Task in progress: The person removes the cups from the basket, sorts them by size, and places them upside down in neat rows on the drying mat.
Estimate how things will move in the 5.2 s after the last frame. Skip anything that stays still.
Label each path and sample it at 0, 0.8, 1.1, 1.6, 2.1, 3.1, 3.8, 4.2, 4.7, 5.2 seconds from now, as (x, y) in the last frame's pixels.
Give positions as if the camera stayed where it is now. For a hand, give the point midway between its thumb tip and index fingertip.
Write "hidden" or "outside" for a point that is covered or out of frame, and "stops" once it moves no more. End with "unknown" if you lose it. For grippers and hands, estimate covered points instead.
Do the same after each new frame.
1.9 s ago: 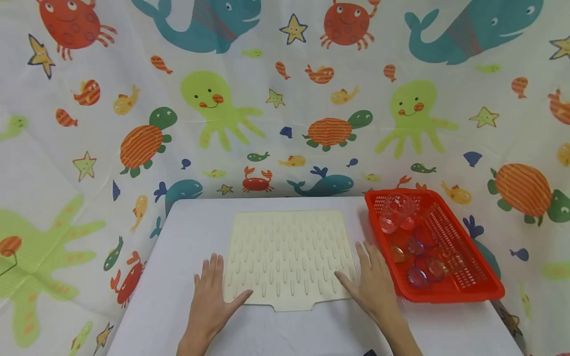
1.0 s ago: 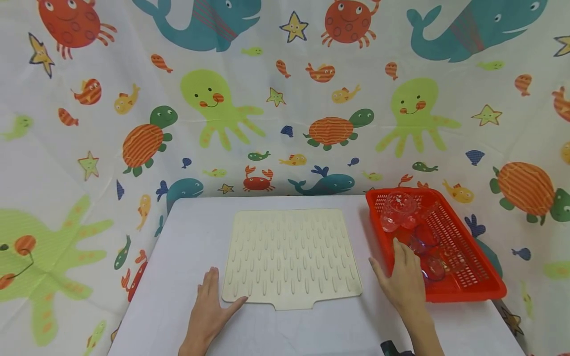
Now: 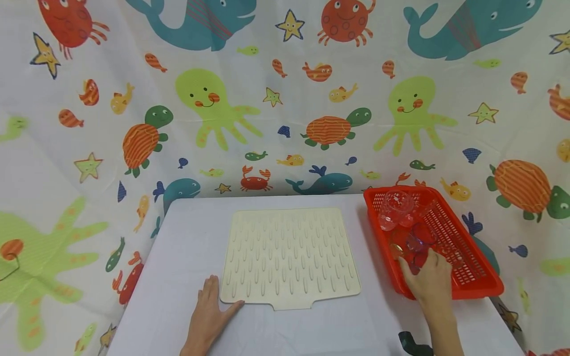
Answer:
blue-tinted clear cup: (420, 263) (420, 263) (420, 263) (420, 263) (421, 266) (420, 261) (418, 254) (411, 252) (375, 251) (345, 258)
right hand: (412, 259) (420, 270) (421, 270) (422, 272) (422, 271) (422, 261) (418, 256) (410, 253) (375, 255) (343, 259)

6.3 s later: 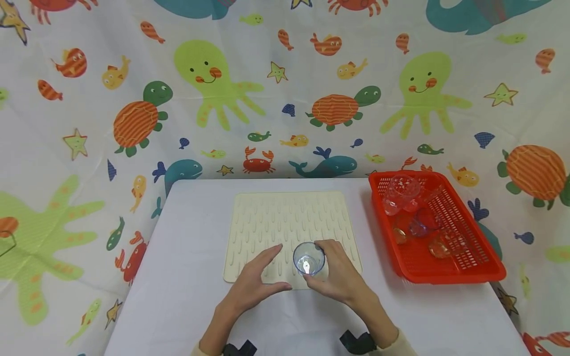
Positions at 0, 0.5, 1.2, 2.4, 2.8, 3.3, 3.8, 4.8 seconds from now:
blue-tinted clear cup: (309, 260) (294, 272) (290, 272) (283, 270) (279, 268) (278, 235) (271, 210) (258, 203)
left hand: (282, 267) (287, 275) (285, 276) (264, 276) (265, 278) (241, 275) (228, 276) (229, 276)
right hand: (304, 262) (291, 275) (289, 273) (288, 272) (283, 265) (280, 233) (268, 209) (254, 200)

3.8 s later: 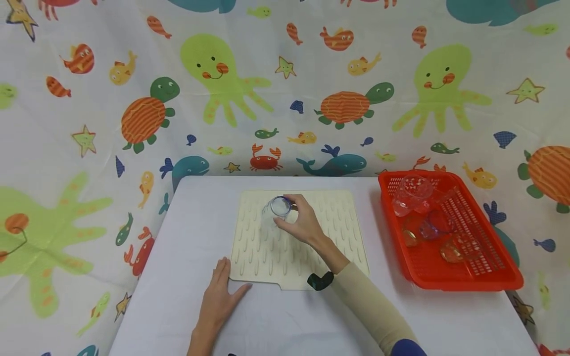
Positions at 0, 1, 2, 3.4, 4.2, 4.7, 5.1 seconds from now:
blue-tinted clear cup: (277, 210) (264, 202) stops
right hand: (274, 208) (260, 198) (260, 193) (297, 187) (353, 194) (389, 201) (407, 207)

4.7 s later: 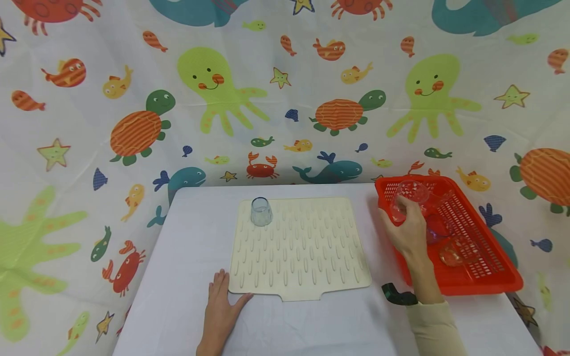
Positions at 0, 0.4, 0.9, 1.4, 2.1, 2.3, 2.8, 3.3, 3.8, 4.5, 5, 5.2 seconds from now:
yellow-green clear cup: (412, 234) (412, 234) (412, 234) (412, 234) (412, 234) (412, 234) (412, 234) (414, 234) (417, 233) (421, 226) (408, 223) (402, 223)
right hand: (386, 205) (404, 211) (411, 224) (414, 231) (414, 235) (414, 236) (413, 238) (415, 239) (419, 235) (423, 226) (412, 225) (406, 226)

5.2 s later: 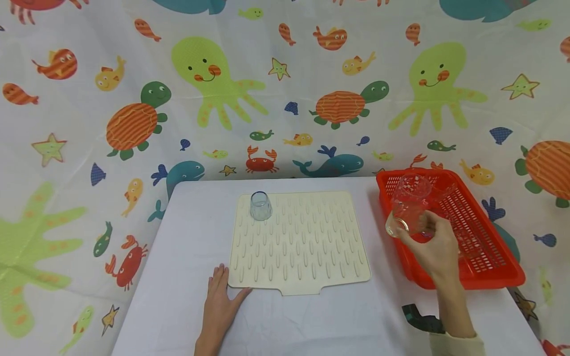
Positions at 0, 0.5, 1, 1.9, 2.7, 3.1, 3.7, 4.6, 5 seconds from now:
yellow-green clear cup: (404, 220) (381, 224) (356, 234) (319, 250) (304, 258) (299, 264) (293, 266) stops
right hand: (407, 222) (382, 228) (355, 239) (317, 253) (303, 260) (297, 266) (291, 270) (287, 275) (286, 276)

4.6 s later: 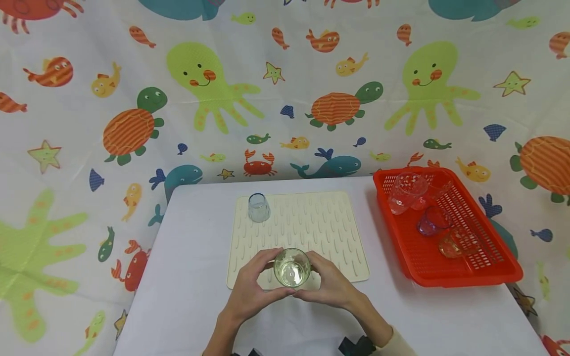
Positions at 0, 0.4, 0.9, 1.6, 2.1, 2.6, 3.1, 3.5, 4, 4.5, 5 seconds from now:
yellow-green clear cup: (291, 268) (291, 269) (289, 272) (292, 270) (295, 263) (297, 257) (300, 246) (300, 233) (299, 219) (297, 210) (293, 207)
left hand: (284, 271) (283, 272) (274, 275) (270, 281) (247, 285) (233, 284) (228, 284) stops
right hand: (286, 277) (285, 279) (294, 276) (299, 270) (304, 264) (307, 258) (304, 244) (302, 230) (300, 216) (293, 206) (289, 201)

